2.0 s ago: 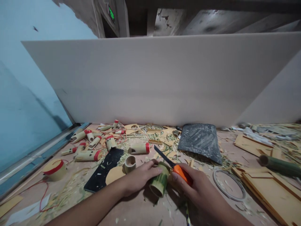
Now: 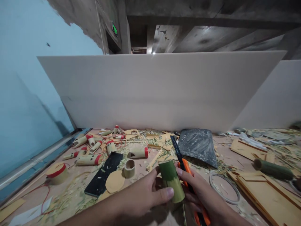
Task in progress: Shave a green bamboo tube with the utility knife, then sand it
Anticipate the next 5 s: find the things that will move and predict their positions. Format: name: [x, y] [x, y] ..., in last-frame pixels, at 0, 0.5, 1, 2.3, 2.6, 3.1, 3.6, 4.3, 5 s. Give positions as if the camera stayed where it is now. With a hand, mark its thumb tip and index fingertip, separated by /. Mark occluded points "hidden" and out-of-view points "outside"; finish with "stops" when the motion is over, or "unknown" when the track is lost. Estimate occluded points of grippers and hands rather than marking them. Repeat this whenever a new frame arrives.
short green bamboo tube: [172, 181] [160, 179] [162, 179] [163, 187] [156, 174] [158, 175] [154, 177] [156, 176] [156, 180]
orange utility knife: [188, 175] [183, 176] [183, 175] hidden [177, 179] [173, 187] [174, 179] stops
left hand: [177, 192]/[176, 170] [164, 163]/[164, 162] [164, 161]/[167, 165] [172, 191]/[170, 187] [173, 184]/[166, 173] [172, 188]/[168, 176] [169, 171]/[164, 173] [172, 184]/[165, 175] [171, 178]/[166, 180]
right hand: [173, 165]/[173, 171] [168, 174]/[170, 179] [167, 176]/[170, 179] unknown

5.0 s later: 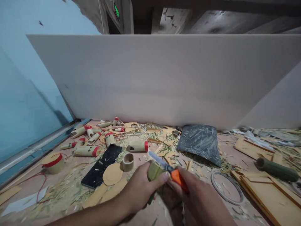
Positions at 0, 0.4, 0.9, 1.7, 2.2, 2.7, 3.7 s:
short green bamboo tube: [155, 176] [158, 176] [154, 172] [154, 176] [161, 180] [164, 185] [164, 177]
orange utility knife: [175, 176] [183, 168] [180, 175] [185, 162] [179, 178] [184, 180] [185, 173]
left hand: [172, 175]/[165, 176] [172, 179]/[165, 169] [173, 182]/[167, 166] [170, 170]/[166, 167] [175, 202]/[168, 173] [176, 207]/[171, 179] [161, 191]/[168, 161]
right hand: [174, 179]/[174, 176] [172, 171]/[178, 178] [174, 180]/[174, 178] [181, 165]/[182, 155] [170, 184]/[173, 183] [177, 180]/[179, 186] [169, 187]/[170, 169]

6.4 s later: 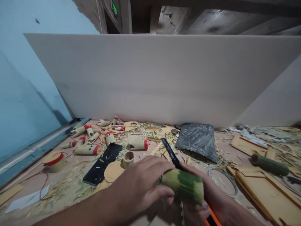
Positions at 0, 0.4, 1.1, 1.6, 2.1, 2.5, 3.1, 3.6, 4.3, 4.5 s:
short green bamboo tube: [182, 186] [168, 165] [157, 169] [157, 167] [157, 167] [156, 171] [156, 170] [155, 176] [156, 172] [156, 172]
orange utility knife: [188, 181] [190, 167] [177, 168] [171, 182] [170, 176] [178, 161] [172, 176] [188, 152] [174, 174] [169, 182]
left hand: [173, 192]/[179, 173] [169, 175]/[166, 158] [166, 186]/[164, 171] [174, 191]/[166, 168] [172, 178]/[165, 177] [167, 172]/[162, 170] [171, 187]/[165, 175] [171, 176]/[163, 172] [170, 185]/[163, 175] [170, 192]/[168, 170]
right hand: [177, 162]/[180, 193] [178, 161]/[183, 172] [172, 174]/[168, 169] [168, 193]/[162, 188] [170, 175]/[164, 167] [174, 163]/[171, 153] [168, 183]/[173, 188] [182, 157]/[186, 166] [169, 179]/[175, 185] [165, 188]/[175, 195]

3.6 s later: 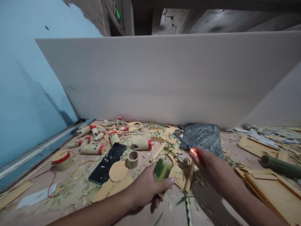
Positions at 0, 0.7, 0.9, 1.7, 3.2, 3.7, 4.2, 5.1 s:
short green bamboo tube: [160, 176] [161, 172] stops
orange utility knife: [193, 152] [179, 174] [175, 182] [184, 163] [178, 173] [177, 175] [186, 162] [176, 181]
left hand: [176, 177]/[168, 172] [176, 185]/[168, 175] [177, 192]/[174, 171] [175, 181]/[168, 169] [175, 182]/[166, 174] [178, 180]/[170, 172] [175, 180]/[166, 168] [180, 187]/[171, 176]
right hand: [187, 158]/[192, 167] [174, 179]/[181, 186] [171, 188]/[181, 197] [179, 167]/[185, 175] [174, 179]/[183, 185] [176, 175]/[183, 179] [180, 165]/[188, 173] [170, 187]/[173, 187]

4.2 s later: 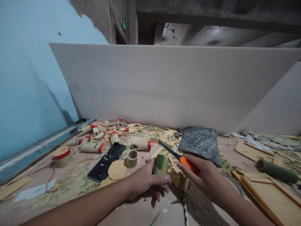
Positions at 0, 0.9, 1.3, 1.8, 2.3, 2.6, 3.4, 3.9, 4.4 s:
short green bamboo tube: [160, 171] [161, 170] [161, 172] [160, 169] [160, 169] [161, 165] [159, 170] [155, 164] [156, 161]
orange utility knife: [184, 161] [174, 180] [187, 157] [174, 179] [173, 177] [173, 172] [177, 148] [172, 154] [167, 169]
left hand: [173, 178]/[165, 168] [177, 184]/[169, 175] [177, 178]/[167, 170] [175, 188]/[171, 175] [177, 180]/[168, 179] [173, 172]/[163, 184] [169, 174]/[166, 167] [168, 169]/[163, 163] [170, 173]/[166, 168]
right hand: [178, 164]/[186, 173] [168, 186]/[171, 187] [182, 157]/[187, 166] [169, 186]/[179, 193] [170, 182]/[172, 185] [168, 179]/[169, 176] [173, 151]/[180, 158] [169, 160]/[179, 164] [166, 176]/[174, 177]

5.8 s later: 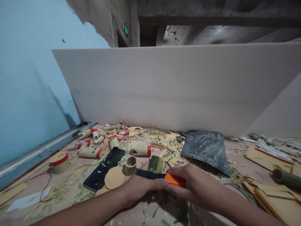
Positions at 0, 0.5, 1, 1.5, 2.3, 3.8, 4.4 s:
short green bamboo tube: [155, 170] [154, 170] [154, 170] [154, 169] [152, 169] [154, 184] [151, 184]
orange utility knife: [169, 178] [180, 150] [169, 179] [185, 148] [170, 170] [175, 157] [195, 177]
left hand: [170, 181]/[162, 181] [167, 172]/[161, 167] [169, 183]/[165, 172] [168, 173]/[161, 168] [167, 170]/[162, 173] [161, 163]/[164, 182] [161, 169]/[160, 171]
right hand: [167, 189]/[178, 192] [178, 154]/[184, 161] [168, 187]/[177, 189] [180, 152]/[184, 157] [169, 173]/[175, 175] [171, 161]/[180, 167] [191, 187]/[193, 187]

